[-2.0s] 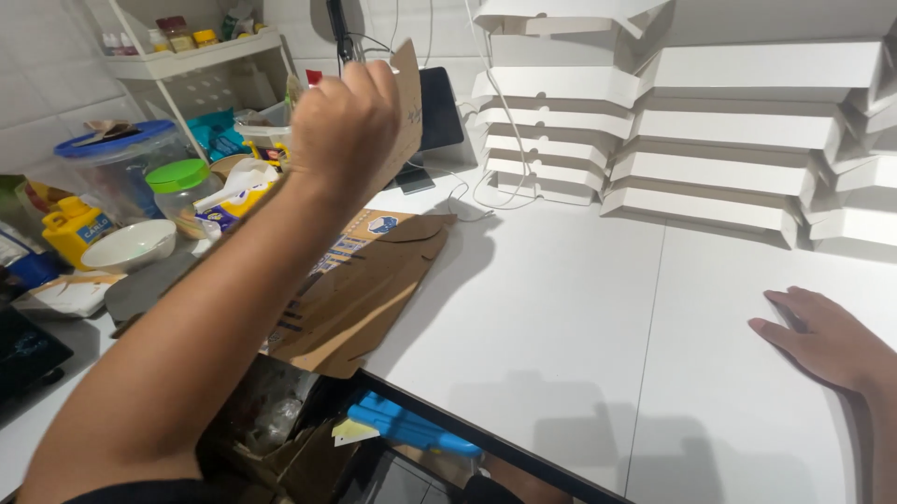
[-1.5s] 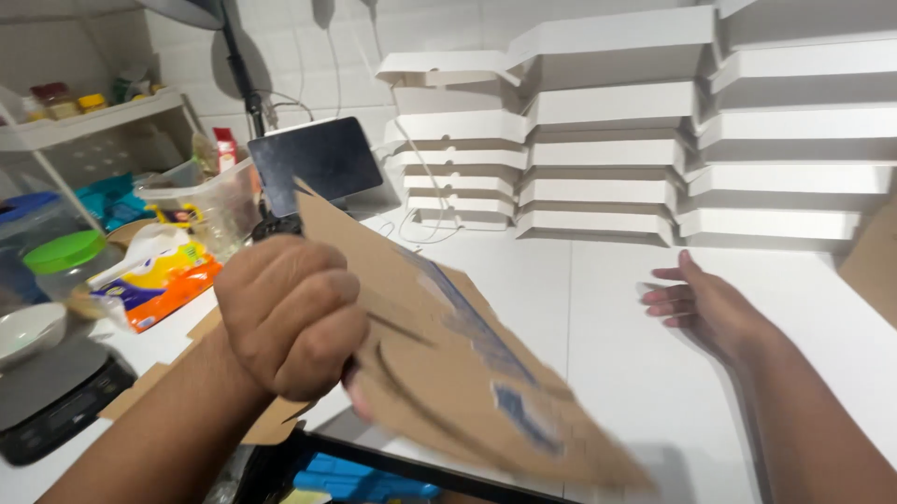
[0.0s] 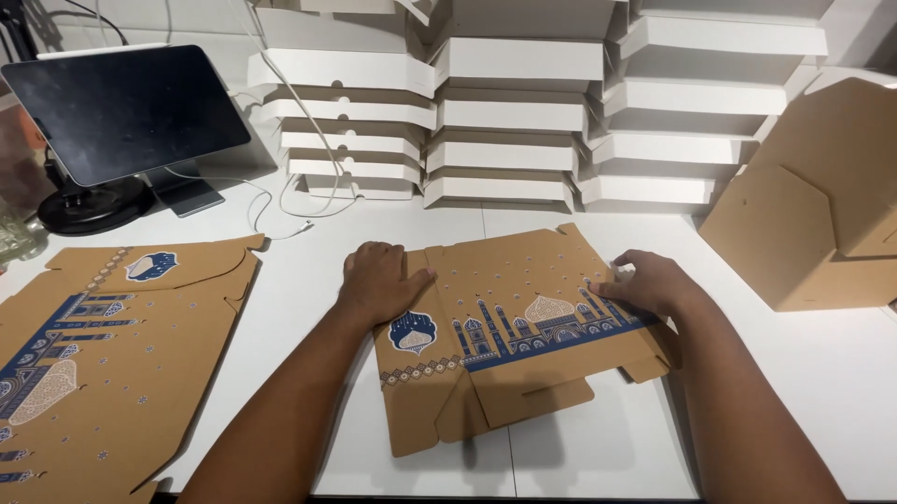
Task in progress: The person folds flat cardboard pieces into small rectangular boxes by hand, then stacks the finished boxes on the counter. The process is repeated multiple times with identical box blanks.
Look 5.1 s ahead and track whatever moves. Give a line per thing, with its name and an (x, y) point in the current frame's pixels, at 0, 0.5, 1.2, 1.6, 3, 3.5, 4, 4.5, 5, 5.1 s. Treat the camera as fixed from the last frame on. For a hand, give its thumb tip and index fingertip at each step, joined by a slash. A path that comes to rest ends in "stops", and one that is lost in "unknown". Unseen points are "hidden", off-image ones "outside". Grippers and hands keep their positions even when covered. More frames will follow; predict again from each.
brown cardboard gift box with blue print: (512, 329) (502, 328) (487, 341) (461, 362) (531, 331) (531, 280) (543, 312) (592, 272) (521, 190) (522, 189)
left hand: (432, 266)/(403, 259) (432, 274)/(388, 243) (416, 259)/(392, 250) (373, 277)/(366, 292) (478, 280)/(458, 255) (448, 263)/(454, 216) (514, 307)/(503, 289) (499, 249)/(486, 247) (505, 236)/(501, 220) (511, 249)/(508, 233)
right hand: (595, 289)/(619, 270) (582, 270)/(603, 263) (564, 276)/(580, 236) (545, 334)/(532, 269) (480, 292)/(517, 242) (509, 290)/(519, 286) (571, 301)/(594, 349) (728, 229)/(704, 230) (550, 280)/(635, 167) (552, 277)/(635, 161)

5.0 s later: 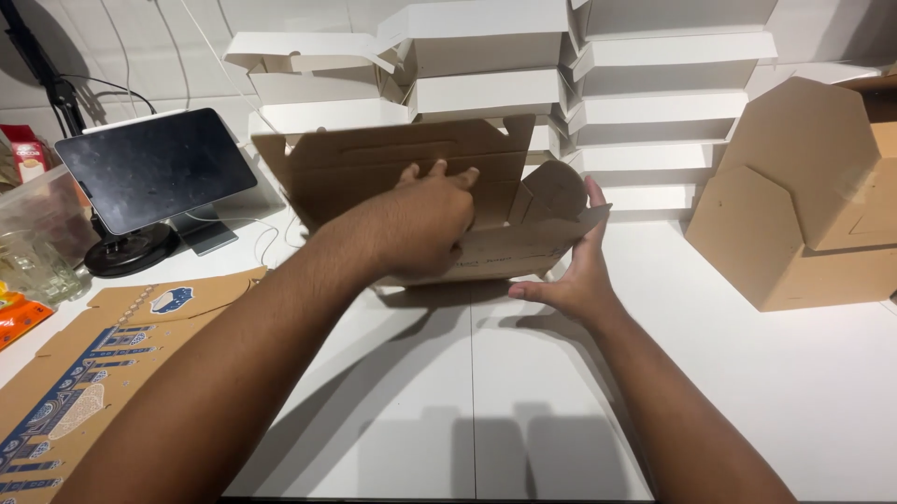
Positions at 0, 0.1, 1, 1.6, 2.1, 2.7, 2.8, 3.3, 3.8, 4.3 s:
brown cardboard gift box with blue print: (469, 210) (470, 209) (439, 247) (510, 282) (508, 313) (461, 292) (463, 294) (486, 283) (452, 288) (430, 299)
left hand: (454, 252)/(453, 238) (459, 264)/(458, 250) (460, 307)/(425, 296) (401, 254)/(316, 212) (402, 252)/(361, 254) (356, 255)/(351, 239) (362, 263)/(352, 237) (357, 241)/(374, 245) (340, 244)/(376, 235) (313, 241)/(362, 222)
right hand: (504, 291)/(582, 180) (507, 289)/(582, 174) (536, 312)/(531, 216) (571, 264)/(572, 248) (643, 213)/(577, 194) (573, 221)/(555, 234) (562, 231)/(557, 241) (595, 234)/(568, 232) (525, 239)/(553, 239) (505, 264)/(568, 242)

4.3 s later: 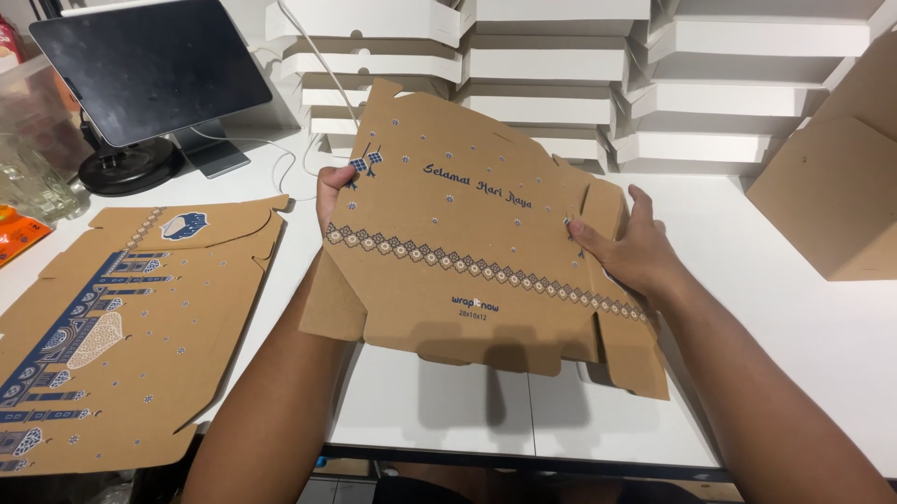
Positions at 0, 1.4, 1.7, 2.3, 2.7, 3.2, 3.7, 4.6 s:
brown cardboard gift box with blue print: (476, 245) (499, 213) (529, 150) (539, 164) (546, 173) (528, 167) (510, 193) (511, 189)
left hand: (347, 169)/(402, 152) (322, 141)/(384, 125) (380, 267)/(359, 113) (397, 218)/(371, 111) (408, 189)/(389, 112) (399, 179)/(395, 129) (409, 173)/(410, 141) (429, 207)/(442, 182)
right hand: (571, 212)/(635, 192) (587, 245)/(621, 118) (611, 239)/(647, 137) (666, 198)/(681, 139) (675, 191)/(707, 130) (648, 199)/(660, 157) (592, 208)/(613, 177) (576, 240)/(573, 192)

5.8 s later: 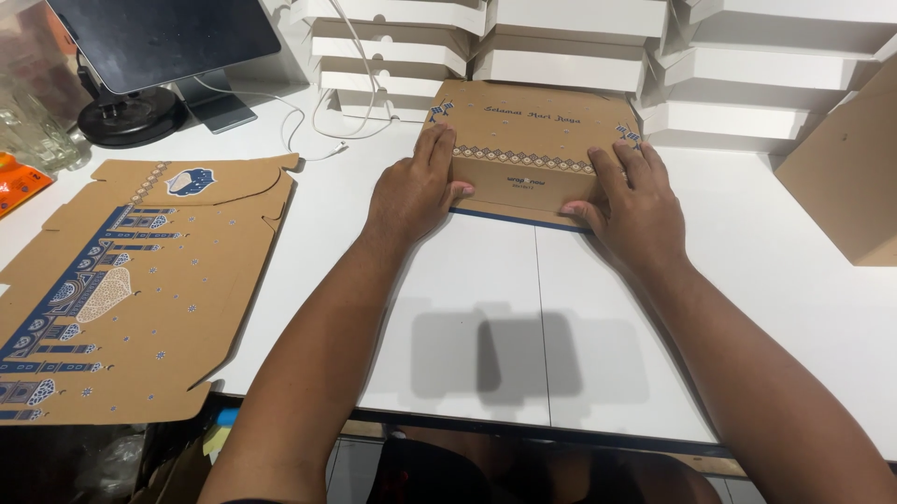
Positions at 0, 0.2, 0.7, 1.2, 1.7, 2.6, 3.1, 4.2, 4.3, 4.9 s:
brown cardboard gift box with blue print: (530, 151) (531, 150) (541, 164) (539, 155) (540, 170) (558, 164) (538, 180) (529, 170) (527, 163) (539, 169)
left hand: (474, 189)/(450, 137) (474, 185)/(449, 137) (504, 224)/(453, 141) (492, 191)/(445, 139) (398, 123)/(412, 141) (473, 188)/(446, 106) (463, 174)/(474, 187) (390, 118)/(410, 128) (392, 111)/(421, 111) (389, 142)/(420, 94)
right hand: (567, 202)/(592, 147) (564, 198)/(592, 148) (570, 226)/(604, 160) (574, 199)/(610, 153) (687, 141)/(670, 143) (615, 193)/(673, 118) (697, 139)/(643, 171) (707, 164)/(717, 102) (711, 170)/(689, 102) (678, 164)/(711, 75)

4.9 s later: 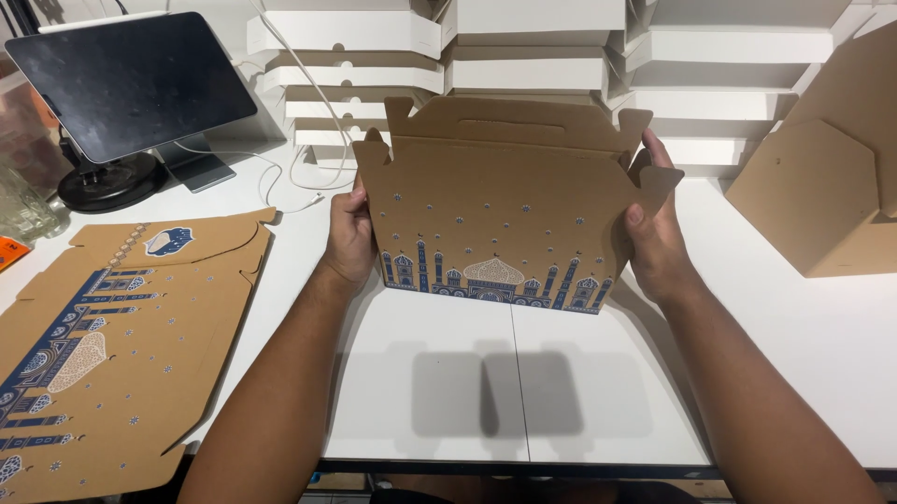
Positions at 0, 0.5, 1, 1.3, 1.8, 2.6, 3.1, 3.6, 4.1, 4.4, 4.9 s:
brown cardboard gift box with blue print: (505, 210) (504, 217) (512, 229) (512, 226) (517, 225) (521, 226) (530, 225) (538, 231) (538, 239) (547, 236) (556, 249)
left hand: (364, 193)/(390, 148) (359, 170)/(378, 130) (393, 187)/(379, 132) (396, 205)/(372, 147) (408, 211)/(385, 142) (421, 215)/(370, 128) (442, 239)/(427, 166) (456, 255)/(431, 165) (453, 257)/(437, 187) (453, 253)/(439, 180) (477, 273)/(452, 198)
right hand: (622, 202)/(645, 121) (642, 195)/(651, 147) (614, 197)/(664, 142) (612, 213)/(662, 128) (497, 287)/(509, 199) (522, 272)/(571, 186) (530, 271)/(594, 200) (538, 271)/(588, 199) (552, 264)/(603, 142) (600, 197)/(611, 111) (620, 195)/(628, 181)

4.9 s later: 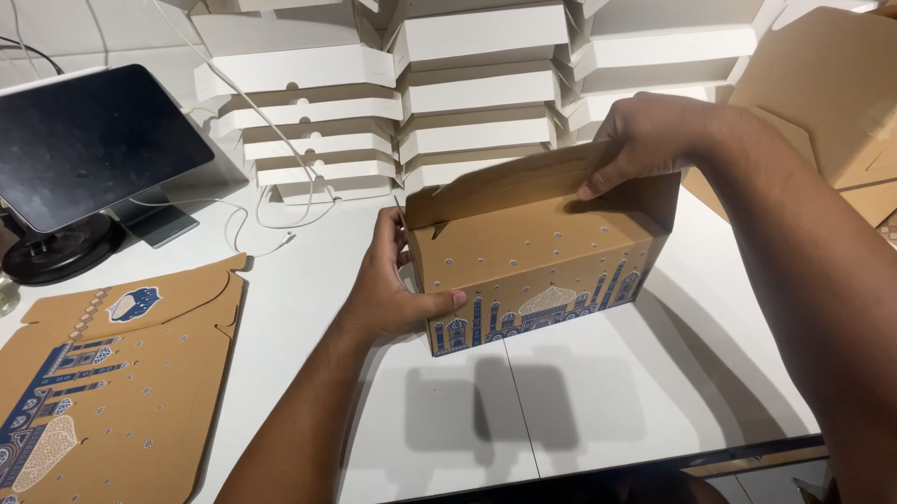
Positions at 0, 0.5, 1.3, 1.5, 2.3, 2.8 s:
brown cardboard gift box with blue print: (533, 259) (529, 263) (522, 275) (526, 275) (502, 269) (508, 285)
left hand: (459, 296)/(424, 223) (462, 309)/(426, 225) (453, 303)/(420, 239) (454, 304)/(422, 237) (446, 306)/(405, 216) (396, 248)/(387, 220)
right hand: (586, 200)/(592, 185) (674, 184)/(633, 142) (580, 264)/(575, 195) (557, 280)/(521, 210) (533, 313)/(542, 237) (571, 299)/(566, 247)

